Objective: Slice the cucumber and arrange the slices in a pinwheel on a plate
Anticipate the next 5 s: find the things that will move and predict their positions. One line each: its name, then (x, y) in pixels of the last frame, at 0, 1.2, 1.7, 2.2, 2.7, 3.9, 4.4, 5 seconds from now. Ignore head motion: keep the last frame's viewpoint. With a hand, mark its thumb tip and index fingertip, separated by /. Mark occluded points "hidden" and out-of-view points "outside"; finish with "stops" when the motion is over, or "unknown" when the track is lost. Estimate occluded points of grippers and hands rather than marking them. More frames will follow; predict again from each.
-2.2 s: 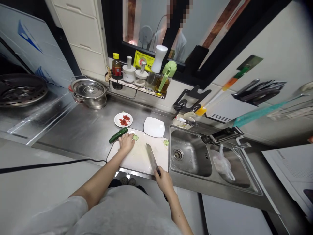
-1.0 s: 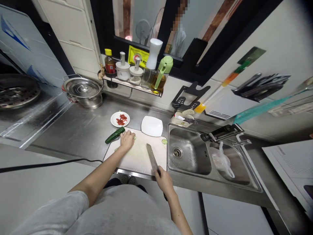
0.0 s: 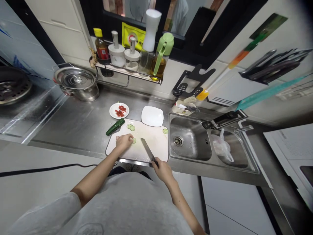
kitchen knife with black handle: (152, 157) (146, 157) (144, 155) (144, 155) (152, 157) (155, 154) (153, 155) (146, 157)
cucumber slice: (133, 129) (133, 129) (133, 129) (133, 129) (133, 129) (133, 127) (136, 132) (134, 140)
left hand: (132, 139)/(133, 138) (130, 137)/(133, 138) (130, 137)/(133, 138) (130, 138)/(133, 138) (131, 140)/(133, 139) (133, 129)/(130, 127) (134, 132)/(134, 130) (132, 140)/(133, 137)
right hand: (153, 161)/(154, 162) (150, 163)/(149, 161) (147, 159)/(146, 158) (148, 159)/(146, 158) (155, 161)/(154, 161) (156, 157)/(156, 159) (154, 159)/(154, 160) (150, 162)/(150, 162)

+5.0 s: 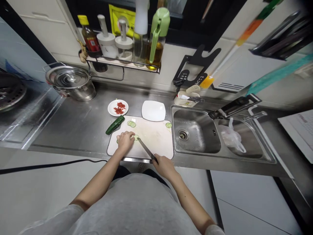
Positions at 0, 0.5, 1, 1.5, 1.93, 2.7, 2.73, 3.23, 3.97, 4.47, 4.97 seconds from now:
kitchen knife with black handle: (150, 154) (150, 154) (148, 153) (148, 152) (147, 152) (153, 154) (154, 154) (157, 153) stops
cucumber slice: (136, 137) (136, 138) (136, 137) (136, 137) (136, 138) (136, 137) (136, 138) (126, 139) hidden hidden hidden
cucumber slice: (133, 125) (133, 125) (133, 125) (133, 125) (133, 125) (133, 125) (133, 125) (133, 125) (133, 125) (134, 125) (139, 134)
left hand: (133, 137)/(135, 135) (133, 137)/(134, 135) (134, 137)/(134, 136) (133, 137)/(134, 135) (133, 137)/(134, 135) (135, 137)/(135, 135) (135, 137)/(135, 136) (126, 138)/(125, 136) (127, 133)/(127, 128) (133, 126)/(133, 124) (138, 133)/(137, 131)
right hand: (154, 160)/(154, 160) (155, 160)/(153, 160) (153, 159)/(152, 158) (152, 157)/(151, 157) (151, 157)/(151, 157) (157, 160)/(156, 161) (158, 159)/(157, 161) (159, 157)/(159, 159) stops

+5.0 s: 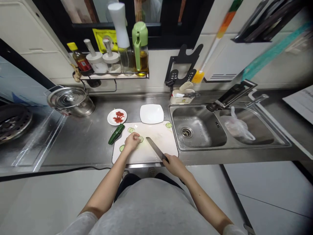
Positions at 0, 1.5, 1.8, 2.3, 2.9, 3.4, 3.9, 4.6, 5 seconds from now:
kitchen knife with black handle: (160, 154) (149, 153) (149, 154) (151, 153) (160, 151) (161, 150) (159, 148) (162, 150) (161, 152)
left hand: (139, 139)/(138, 136) (135, 141)/(136, 138) (135, 141)/(136, 138) (135, 141)/(135, 138) (136, 140)/(137, 138) (136, 142)/(137, 142) (123, 145)/(125, 144) (132, 131)/(132, 129) unknown
right hand: (165, 159)/(164, 161) (154, 159)/(153, 159) (154, 159)/(153, 158) (155, 158)/(155, 158) (162, 155)/(163, 157) (162, 153)/(162, 155) (161, 151)/(161, 153) (163, 153)/(164, 155) (163, 156)/(164, 157)

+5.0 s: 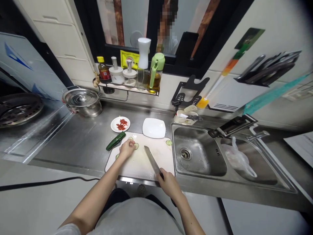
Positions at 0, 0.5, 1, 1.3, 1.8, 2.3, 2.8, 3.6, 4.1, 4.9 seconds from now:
kitchen knife with black handle: (157, 170) (153, 176) (149, 175) (148, 174) (148, 172) (148, 171) (159, 168) (158, 166) (158, 167) (158, 171)
cucumber slice: (134, 146) (137, 155) (137, 155) (137, 156) (137, 155) (138, 156) (139, 156) (120, 155) hidden hidden
right hand: (159, 174)/(159, 176) (157, 181)/(156, 182) (156, 185)/(154, 184) (154, 181)/(152, 182) (153, 180)/(151, 179) (153, 179)/(152, 179) (162, 171)/(160, 172) (159, 169)/(160, 171) (159, 170)/(160, 173) (160, 174)/(160, 176)

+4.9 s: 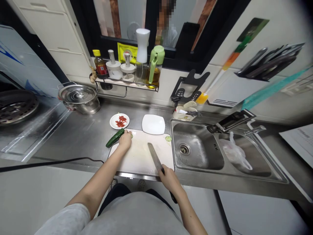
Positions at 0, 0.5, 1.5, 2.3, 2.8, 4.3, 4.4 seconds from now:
kitchen knife with black handle: (158, 166) (158, 166) (150, 168) (147, 165) (147, 164) (168, 161) (169, 161)
cucumber slice: (131, 134) (134, 143) (136, 150) (136, 150) (136, 150) (119, 152) (119, 152)
left hand: (128, 136)/(131, 134) (133, 142)/(134, 140) (133, 148)/(135, 147) (133, 148)/(135, 147) (132, 148)/(135, 147) (115, 152)/(116, 150) (115, 152)/(116, 150)
right hand: (160, 169)/(160, 171) (159, 170)/(160, 172) (154, 175)/(153, 176) (152, 172)/(151, 172) (152, 170)/(150, 170) (170, 159)/(170, 159) (170, 159)/(171, 157)

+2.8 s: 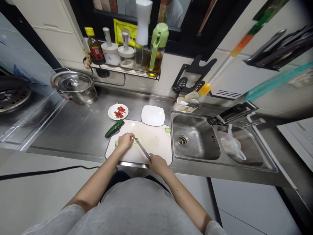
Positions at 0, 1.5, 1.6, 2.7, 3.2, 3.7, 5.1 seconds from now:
kitchen knife with black handle: (146, 154) (168, 151) (168, 151) (172, 149) stops
white square plate: (153, 116) (153, 116) (153, 116) (153, 116) (154, 116) (153, 117) (144, 145)
cucumber slice: (135, 140) (119, 142) (118, 142) hidden hidden hidden hidden
left hand: (132, 139)/(135, 137) (115, 142)/(116, 140) (114, 143)/(116, 140) (142, 120)/(139, 116) (143, 118)/(142, 116) (141, 119)/(141, 118) (130, 148)/(129, 146)
right hand: (151, 160)/(149, 160) (168, 149)/(168, 150) (169, 150)/(170, 148) (171, 144)/(178, 141) (166, 119)/(167, 120) (166, 118)/(165, 119) (159, 147)/(161, 149)

